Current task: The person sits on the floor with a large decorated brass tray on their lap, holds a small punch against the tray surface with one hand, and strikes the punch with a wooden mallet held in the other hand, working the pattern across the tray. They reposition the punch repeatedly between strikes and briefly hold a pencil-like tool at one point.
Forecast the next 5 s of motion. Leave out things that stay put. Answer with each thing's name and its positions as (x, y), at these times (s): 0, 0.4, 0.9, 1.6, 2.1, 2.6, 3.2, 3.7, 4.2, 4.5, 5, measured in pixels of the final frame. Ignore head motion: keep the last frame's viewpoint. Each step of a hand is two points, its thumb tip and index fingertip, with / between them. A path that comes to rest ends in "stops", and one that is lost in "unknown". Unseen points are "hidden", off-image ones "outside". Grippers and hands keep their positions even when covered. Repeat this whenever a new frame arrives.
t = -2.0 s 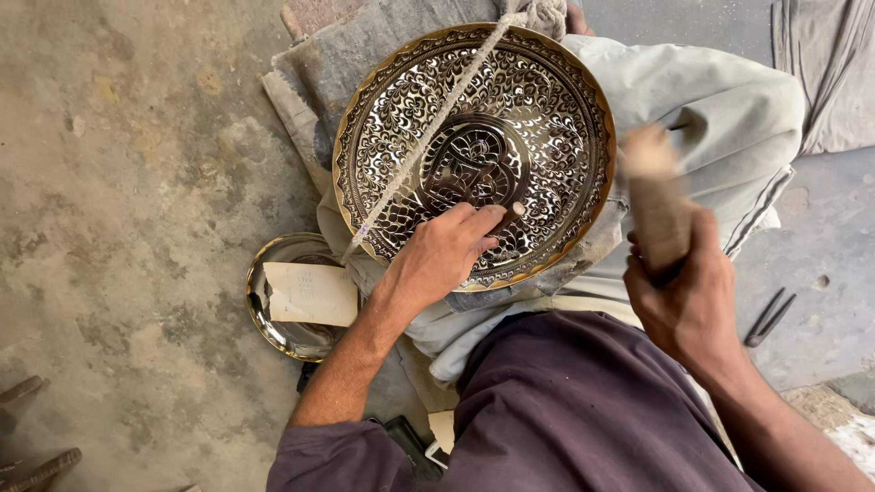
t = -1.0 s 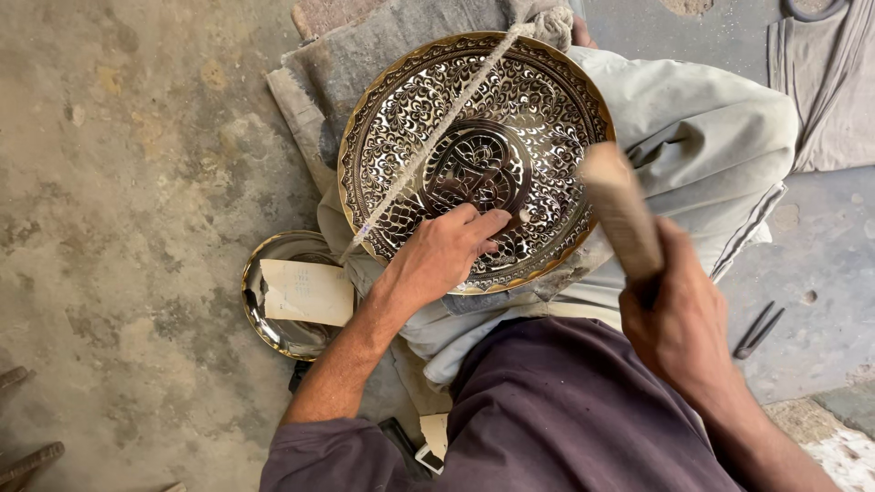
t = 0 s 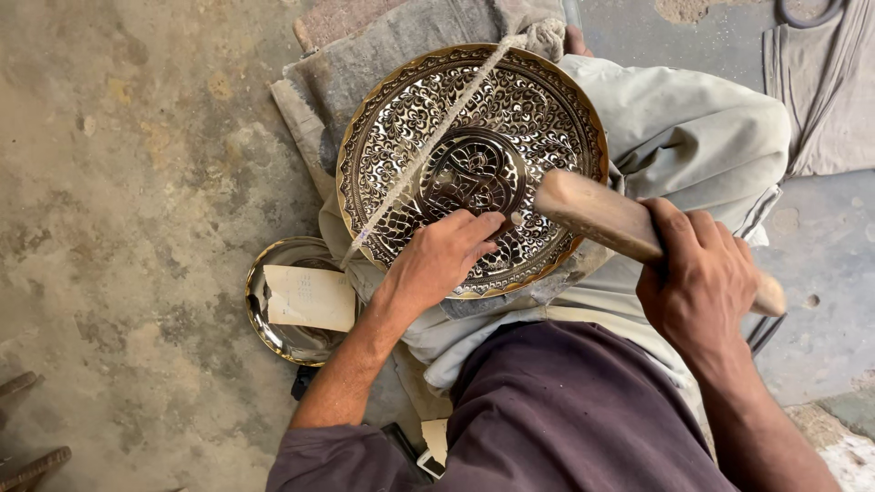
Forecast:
wooden mallet stick: (649, 238) (725, 220) (752, 248) (746, 234) (685, 245) (639, 275) (613, 296) (611, 307) (625, 305) (664, 300) (630, 324)
small metal punch: (506, 225) (566, 226) (642, 227) (615, 230) (602, 232) (569, 263) (539, 281) (526, 297) (555, 292) (566, 294) (567, 315)
left hand: (497, 245)/(503, 214) (547, 249)/(557, 220) (627, 247)/(639, 221) (597, 245)/(611, 225) (584, 246)/(598, 225) (556, 274)/(566, 256) (532, 292)/(538, 276) (521, 309)/(526, 292) (542, 304)/(553, 286) (552, 306)/(563, 289) (551, 323)/(563, 311)
right hand: (664, 243)/(658, 194) (687, 265)/(716, 217) (759, 262)/(765, 219) (704, 265)/(731, 236) (690, 272)/(693, 232) (647, 289)/(652, 263) (620, 302)/(614, 280) (615, 322)/(623, 302) (631, 319)/(640, 293) (631, 319)/(652, 300) (631, 340)/(638, 315)

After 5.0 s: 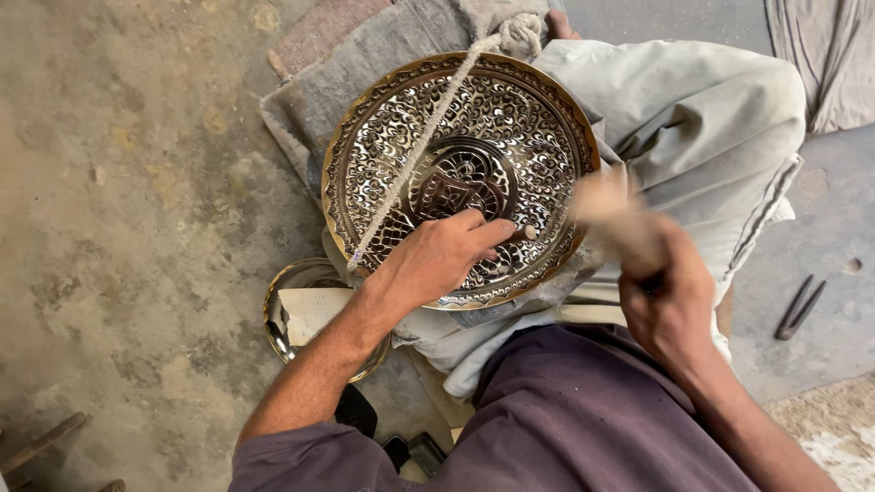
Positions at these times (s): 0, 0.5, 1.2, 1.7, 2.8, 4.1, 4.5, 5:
wooden mallet stick: (634, 241) (617, 258) (614, 271) (585, 279) (552, 273) (486, 299) (488, 289) (467, 295)
small metal punch: (518, 235) (515, 241) (502, 262) (481, 280) (447, 278) (415, 285) (406, 286) (396, 280)
left hand: (495, 253)/(511, 228) (489, 255)/(509, 236) (471, 269)/(496, 257) (469, 295)/(478, 276) (434, 288)/(444, 269) (400, 292)/(410, 279) (390, 290)/(403, 280) (381, 286)/(396, 273)
right hand: (639, 267)/(646, 222) (628, 281)/(624, 236) (602, 294)/(591, 257) (573, 304)/(585, 270) (526, 294)/(553, 263) (495, 304)/(482, 281) (469, 301)/(488, 282) (480, 299)/(466, 270)

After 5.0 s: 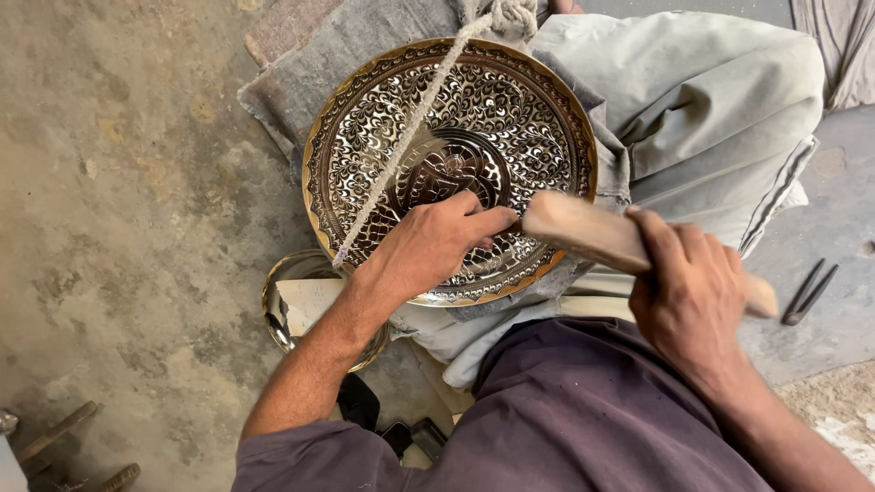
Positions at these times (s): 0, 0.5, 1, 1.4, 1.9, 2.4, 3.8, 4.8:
wooden mallet stick: (640, 249) (623, 229) (590, 216) (589, 183) (512, 178) (443, 200) (467, 240) (522, 250)
small metal punch: (514, 225) (490, 211) (461, 183) (345, 184) (397, 221) (396, 221) (405, 265) (417, 252)
left hand: (484, 237)/(515, 212) (469, 232)/(484, 200) (432, 198)/(452, 177) (375, 197)/(359, 176) (411, 233)/(404, 210) (405, 232)/(395, 207) (406, 274)/(406, 256) (423, 258)/(423, 240)
right hand: (661, 257)/(647, 204) (633, 251)/(622, 198) (597, 240)/(584, 184) (571, 234)/(602, 210) (506, 237)/(527, 174) (461, 235)/(476, 191) (474, 277)/(473, 238) (535, 255)/(530, 233)

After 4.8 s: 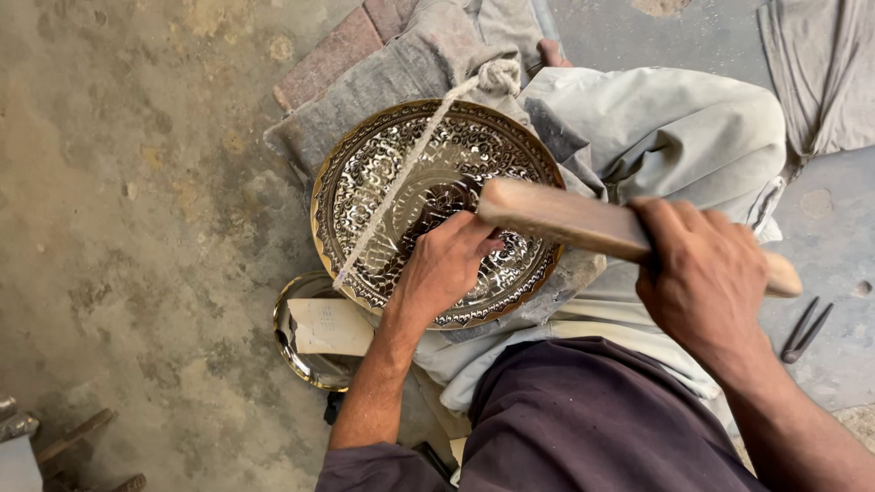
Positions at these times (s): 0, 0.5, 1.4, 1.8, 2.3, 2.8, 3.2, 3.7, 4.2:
wooden mallet stick: (629, 234) (654, 204) (661, 171) (576, 239) (533, 238) (565, 257) (575, 265) (566, 275) (560, 272)
small metal punch: (494, 234) (519, 208) (496, 185) (443, 260) (451, 273) (455, 271) (459, 273) (465, 277) (470, 279)
left hand: (500, 242)/(502, 218) (507, 227)/(520, 193) (496, 206)/(498, 172) (451, 264)/(447, 251) (459, 282)/(453, 264) (463, 279)/(456, 269) (467, 281)/(461, 266) (471, 289)/(468, 267) (474, 291)/(472, 269)
right hand: (649, 240)/(642, 211) (681, 242)/(688, 195) (688, 200)/(679, 149) (600, 266)/(599, 223) (564, 266)/(548, 223) (583, 260)/(543, 233) (585, 264)/(553, 240) (580, 283)/(558, 248) (561, 310)/(564, 258)

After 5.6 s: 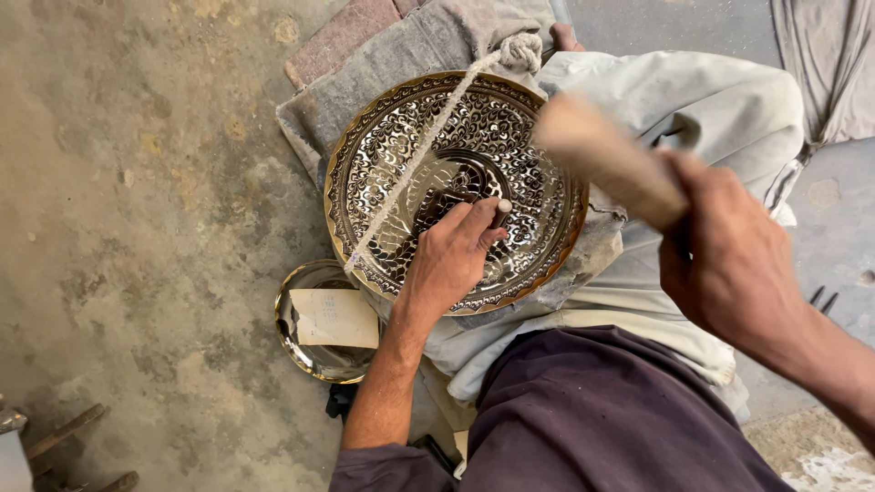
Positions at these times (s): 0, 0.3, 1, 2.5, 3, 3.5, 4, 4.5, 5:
wooden mallet stick: (637, 180) (678, 210) (676, 162) (638, 123) (676, 195) (694, 127) (762, 58) (758, 114) (707, 59)
small metal punch: (499, 215) (498, 207) (487, 188) (480, 201) (492, 215) (517, 193) (530, 160) (500, 181) (506, 183)
left hand: (505, 229)/(501, 200) (503, 220)/(503, 192) (491, 205)/(491, 177) (486, 216)/(482, 185) (498, 227)/(495, 199) (518, 212)/(520, 172) (531, 184)/(531, 143) (514, 200)/(505, 163) (517, 207)/(505, 166)
right hand: (678, 223)/(671, 154) (700, 215)/(670, 159) (689, 177)/(668, 111) (649, 188)/(655, 97) (689, 199)/(640, 152) (737, 174)/(727, 80) (743, 180)/(756, 65) (799, 89)/(720, 40) (734, 115)/(726, 9)

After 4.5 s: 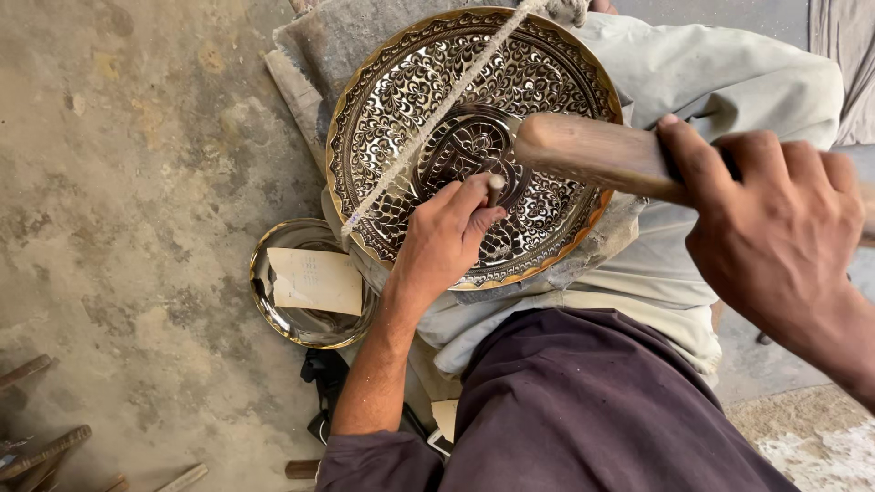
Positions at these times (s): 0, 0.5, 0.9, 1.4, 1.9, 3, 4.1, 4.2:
wooden mallet stick: (690, 174) (660, 130) (662, 119) (702, 177) (677, 137) (840, 27) (574, 134) (607, 146)
small metal punch: (494, 191) (498, 194) (497, 194) (500, 196) (508, 196) (552, 129) (460, 197) (462, 204)
left hand: (503, 209)/(499, 177) (504, 214)/(499, 179) (504, 212)/(500, 176) (511, 211)/(508, 182) (511, 214)/(511, 181) (549, 153)/(558, 105) (478, 207)/(464, 189) (481, 209)/(467, 187)
right hand: (720, 160)/(672, 115) (673, 174)/(677, 98) (668, 180)/(680, 96) (700, 173)/(656, 130) (679, 204)/(711, 110) (788, 136)/outside (608, 153)/(575, 87) (614, 147)/(574, 113)

